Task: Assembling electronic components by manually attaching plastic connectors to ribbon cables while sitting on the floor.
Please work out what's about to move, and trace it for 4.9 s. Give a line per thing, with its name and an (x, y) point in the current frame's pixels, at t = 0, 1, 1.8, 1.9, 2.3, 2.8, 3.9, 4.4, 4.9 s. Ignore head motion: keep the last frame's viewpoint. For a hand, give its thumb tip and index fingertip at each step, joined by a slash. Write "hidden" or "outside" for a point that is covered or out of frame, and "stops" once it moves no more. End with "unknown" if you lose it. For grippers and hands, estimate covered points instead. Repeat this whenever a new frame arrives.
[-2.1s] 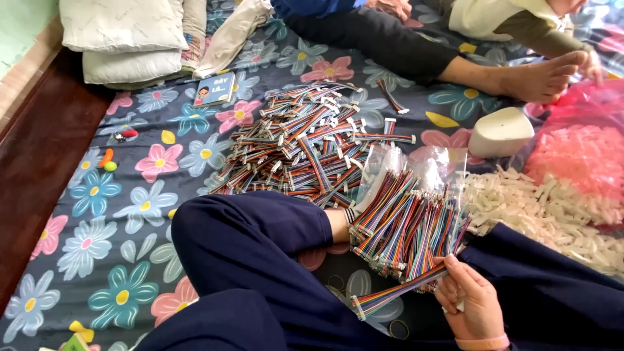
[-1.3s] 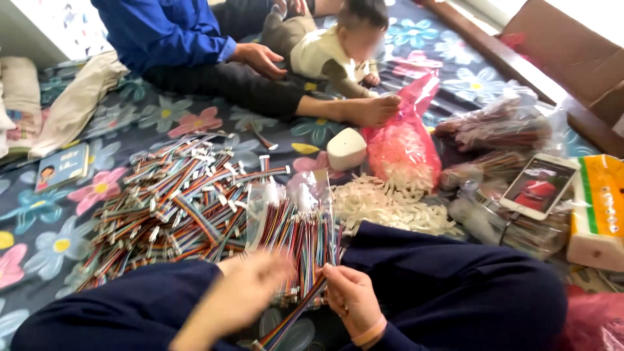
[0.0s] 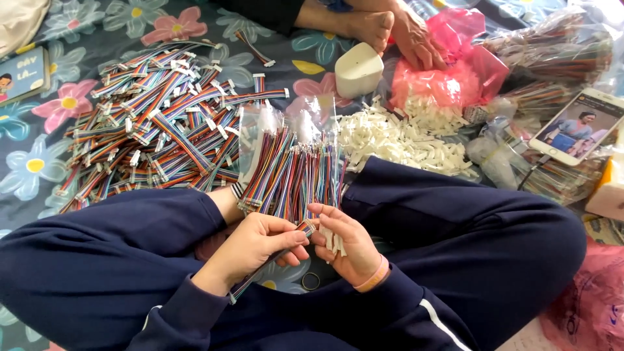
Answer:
rainbow ribbon cable: (270, 260) (274, 264) (262, 269) (263, 268) (260, 268) stops
handful of white plastic connectors: (333, 242) hidden (347, 255) (346, 255) (346, 255) (346, 258) (327, 243) (323, 242) (322, 248)
white plastic connector: hidden hidden (312, 243) (312, 242) (311, 241) (308, 243) (302, 246) (301, 244) (301, 250)
left hand: (301, 237)/(306, 247) (301, 246)/(309, 253) (295, 260)/(296, 268) (295, 260)/(296, 268) (294, 259)/(295, 267) (291, 258)/(292, 265) (290, 262)/(288, 267) stops
right hand: (325, 219)/(310, 206) (315, 236)/(307, 237) (319, 245)/(311, 238) (318, 245)/(310, 238) (319, 244)/(309, 238) (316, 245)/(308, 239) (310, 250)/(307, 244) (307, 250)/(307, 246) (305, 253)/(307, 250)

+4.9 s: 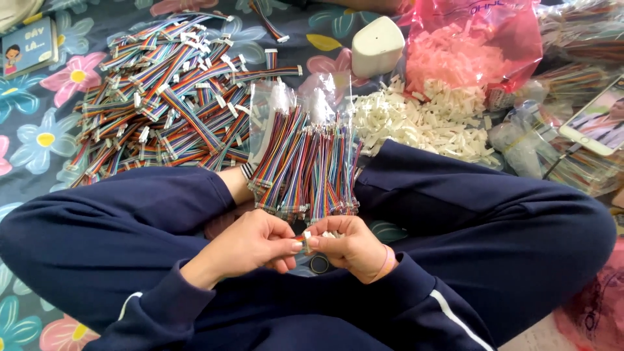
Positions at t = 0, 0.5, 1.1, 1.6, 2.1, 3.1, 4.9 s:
rainbow ribbon cable: (261, 255) (262, 250) (253, 241) (240, 228) hidden hidden hidden
rainbow ribbon cable: hidden hidden hidden hidden hidden (283, 196) (296, 225)
white plastic connector: (307, 237) (308, 232) (306, 230) (296, 223) hidden hidden hidden
left hand: (295, 248)/(294, 257) (292, 244)/(293, 260) (294, 240)/(289, 253) (282, 220)/(279, 233) (265, 179)/(250, 181) (297, 206)/(300, 219) (300, 219)/(308, 227)
right hand: (312, 241)/(313, 238) (311, 238)/(312, 231) (311, 231)/(310, 226) (304, 228)/(302, 222) (320, 208)/(311, 217) (297, 243)/(301, 250) (326, 195)/(310, 204)

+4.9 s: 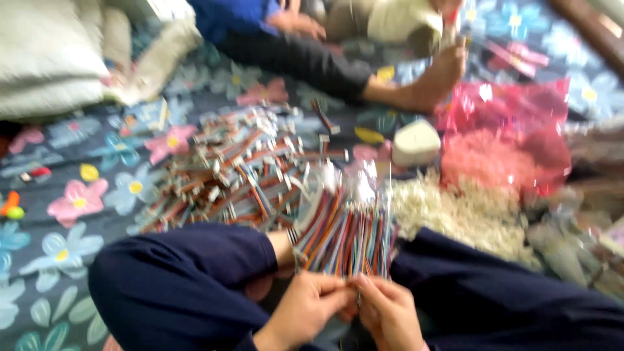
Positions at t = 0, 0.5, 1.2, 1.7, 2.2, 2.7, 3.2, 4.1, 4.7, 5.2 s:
rainbow ribbon cable: (341, 300) (325, 318) (298, 347) (293, 340) outside (298, 344) (301, 344) (298, 344) stops
handful of white plastic connectors: hidden hidden (366, 339) (373, 349) (376, 350) outside outside outside (378, 331) (372, 335)
white plastic connector: hidden hidden (341, 308) (341, 316) (345, 329) (348, 329) (350, 327) (348, 328) (345, 328) (340, 329)

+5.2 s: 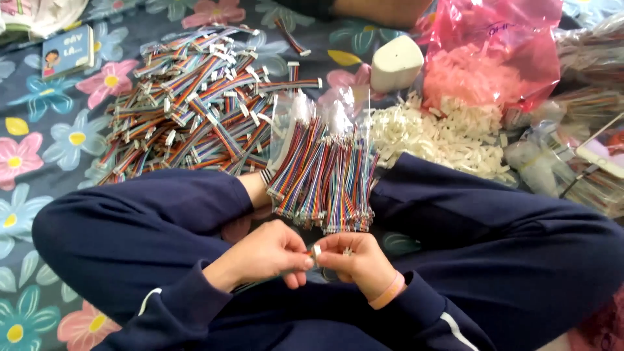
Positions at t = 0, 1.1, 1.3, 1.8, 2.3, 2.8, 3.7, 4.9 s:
rainbow ribbon cable: (270, 270) (267, 261) (267, 256) (270, 255) (243, 193) (218, 135) stops
rainbow ribbon cable: hidden hidden hidden hidden hidden hidden (317, 197) (289, 228)
handful of white plastic connectors: (348, 253) (346, 251) (350, 249) (349, 248) (357, 252) (368, 248) hidden hidden
left hand: (306, 265)/(304, 275) (305, 259)/(303, 274) (307, 260)/(296, 265) (306, 257)/(301, 267) (273, 188)/(266, 180) (302, 209)/(292, 213) (320, 236)/(334, 235) (286, 188)/(301, 187)
right hand: (322, 258)/(318, 253) (321, 257)/(319, 252) (325, 252)/(322, 245) (325, 250)/(321, 243) (348, 219)/(335, 228) (361, 213)/(347, 220) (324, 251)/(315, 255) (310, 273)/(301, 277)

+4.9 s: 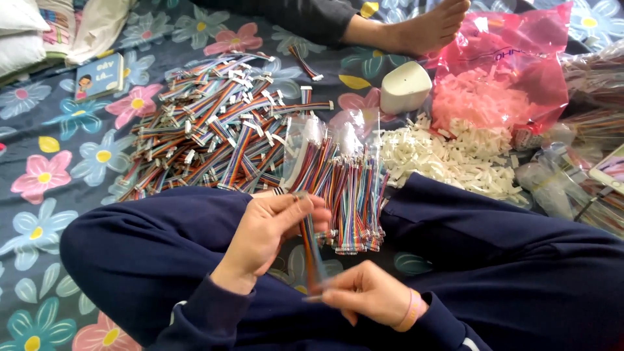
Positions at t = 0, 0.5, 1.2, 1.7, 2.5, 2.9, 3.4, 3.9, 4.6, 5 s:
rainbow ribbon cable: (309, 246) (322, 285) (301, 280) (305, 290) (290, 282) (288, 283) (287, 283) (286, 277) (284, 272) (281, 262)
handful of white plastic connectors: hidden hidden (363, 263) (364, 275) (371, 287) (373, 289) (369, 287) (361, 266) stops
white plastic connector: hidden hidden (347, 242) (342, 255) (339, 263) (337, 265) (334, 264) (332, 265) (330, 261) (334, 253)
left hand: (307, 207)/(321, 206) (350, 258)/(355, 267) (333, 259)/(343, 264) (335, 274)/(341, 281) (323, 276)/(321, 289) (323, 278)/(320, 289) (320, 281)/(319, 286) (319, 282)/(318, 287) (313, 274)/(314, 288) (320, 258)/(307, 272)
right hand: (329, 292)/(319, 296) (355, 243)/(346, 248) (352, 251)/(340, 230) (350, 251)/(347, 248) (345, 271)/(333, 261) (345, 272)/(333, 264) (336, 271)/(331, 261) (333, 275)/(333, 264) (324, 270)/(325, 260) (331, 257)/(331, 249)

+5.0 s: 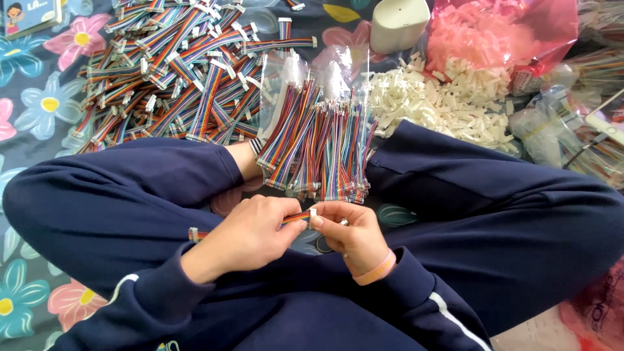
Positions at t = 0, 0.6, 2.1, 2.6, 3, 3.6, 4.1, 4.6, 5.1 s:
rainbow ribbon cable: (253, 226) hidden (192, 128) stops
rainbow ribbon cable: hidden hidden (288, 186) (285, 228) (302, 244) stops
handful of white plastic connectors: (343, 224) (359, 235) (342, 231) (353, 216) (363, 203) (368, 208) (367, 204) (367, 228) hidden
white plastic connector: (313, 214) hidden (228, 128) stops
left hand: (301, 221)/(287, 235) (245, 142)/(241, 130) (291, 185)/(307, 184) (292, 182)/(304, 185) (321, 212)/(329, 218) (321, 218)/(324, 228) (326, 217)/(331, 227) stops
right hand: (313, 219)/(314, 210) (342, 194)/(335, 197) (312, 236)/(309, 241) (327, 215)/(315, 221) (334, 200)/(327, 196) (334, 209)/(331, 201) (339, 200)/(332, 196) (345, 189)/(325, 195) (333, 200)/(328, 206)

